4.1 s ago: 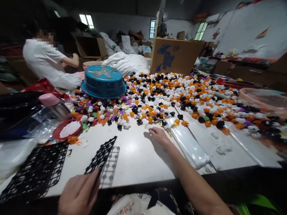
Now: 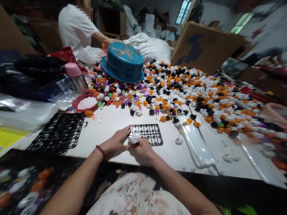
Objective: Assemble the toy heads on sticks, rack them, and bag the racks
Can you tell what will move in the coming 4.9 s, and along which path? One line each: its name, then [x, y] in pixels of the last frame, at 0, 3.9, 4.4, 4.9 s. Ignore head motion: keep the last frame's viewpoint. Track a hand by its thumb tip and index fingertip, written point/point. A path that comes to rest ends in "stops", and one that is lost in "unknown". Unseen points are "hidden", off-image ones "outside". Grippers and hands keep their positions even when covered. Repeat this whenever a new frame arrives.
black plastic grid rack: [144, 135] [143, 128] [144, 132] [143, 131]

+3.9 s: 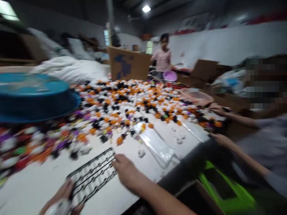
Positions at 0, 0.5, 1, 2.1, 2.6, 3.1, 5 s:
black plastic grid rack: [92, 176] [95, 180] [93, 181] [97, 179] stops
orange pumpkin toy with purple stick: hidden hidden hidden [76, 179] [58, 198] [54, 203] [51, 205]
right hand: [119, 170]/[111, 169] [109, 142]/[112, 140] [107, 144]/[109, 143] [71, 196]/[73, 195] [72, 203]/[65, 207] [70, 206]/[66, 211] [65, 190]/[66, 187]

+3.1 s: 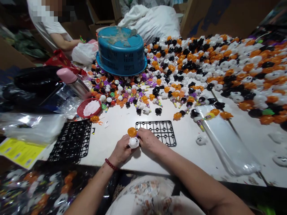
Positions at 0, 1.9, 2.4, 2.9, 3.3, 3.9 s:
orange pumpkin stick toy: hidden [141, 120] [135, 125] stops
right hand: [138, 138]/[136, 139] [137, 128]/[137, 126] [138, 130]/[136, 131] [156, 106]/[154, 104] [155, 100]/[158, 98] [155, 102]/[153, 104]

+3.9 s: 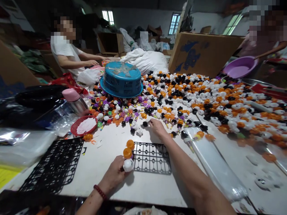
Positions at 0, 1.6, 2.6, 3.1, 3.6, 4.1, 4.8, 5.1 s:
black-hatted stick toy: hidden hidden hidden hidden hidden hidden [147, 135] [148, 143]

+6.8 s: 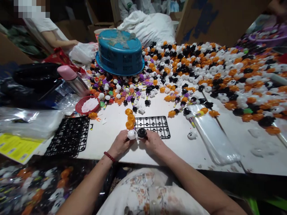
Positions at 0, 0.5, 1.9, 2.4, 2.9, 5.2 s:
black plastic grid rack: [152, 127] [149, 124] [154, 121] [155, 124] [156, 123] [147, 132]
white ghost stick toy: [132, 135] [129, 131] hidden hidden hidden [121, 138]
black-hatted stick toy: [142, 133] [127, 144] stops
black-hatted stick toy: [187, 112] [187, 112] [187, 112] [189, 110] [166, 109] [131, 122]
orange toy with yellow collar: [204, 110] [204, 110] [204, 110] [204, 110] [204, 110] [174, 104]
left hand: [136, 138]/[134, 140] [133, 136]/[132, 137] [143, 135]/[145, 117] [144, 132]/[147, 115] [144, 129]/[147, 115] [153, 151]/[156, 139]
right hand: [143, 138]/[142, 138] [153, 131]/[147, 125] unknown

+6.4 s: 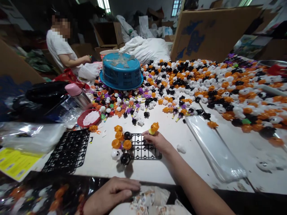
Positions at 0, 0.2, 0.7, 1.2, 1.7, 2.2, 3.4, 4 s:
black plastic grid rack: [143, 146] [143, 146] [143, 146] [143, 146] [143, 146] [143, 146] [146, 141] [145, 137]
orange toy with yellow collar: [154, 128] [152, 130] [142, 126] [132, 128] [132, 128] [130, 125] stops
orange pumpkin stick toy: hidden hidden hidden hidden hidden hidden [145, 139] [137, 148]
left hand: [132, 192]/[140, 190] [111, 186]/[117, 194] [124, 137]/[130, 126] [129, 136]/[132, 123] [129, 135]/[133, 124] [153, 181]/[163, 165] [141, 166]/[144, 155] [138, 165]/[144, 156]
right hand: [143, 136]/[143, 136] [143, 138]/[143, 135] [135, 133]/[136, 131] [134, 135]/[131, 133] [131, 135]/[130, 135] [175, 116]/[178, 113] [140, 150]/[140, 150] [141, 154]/[139, 154]

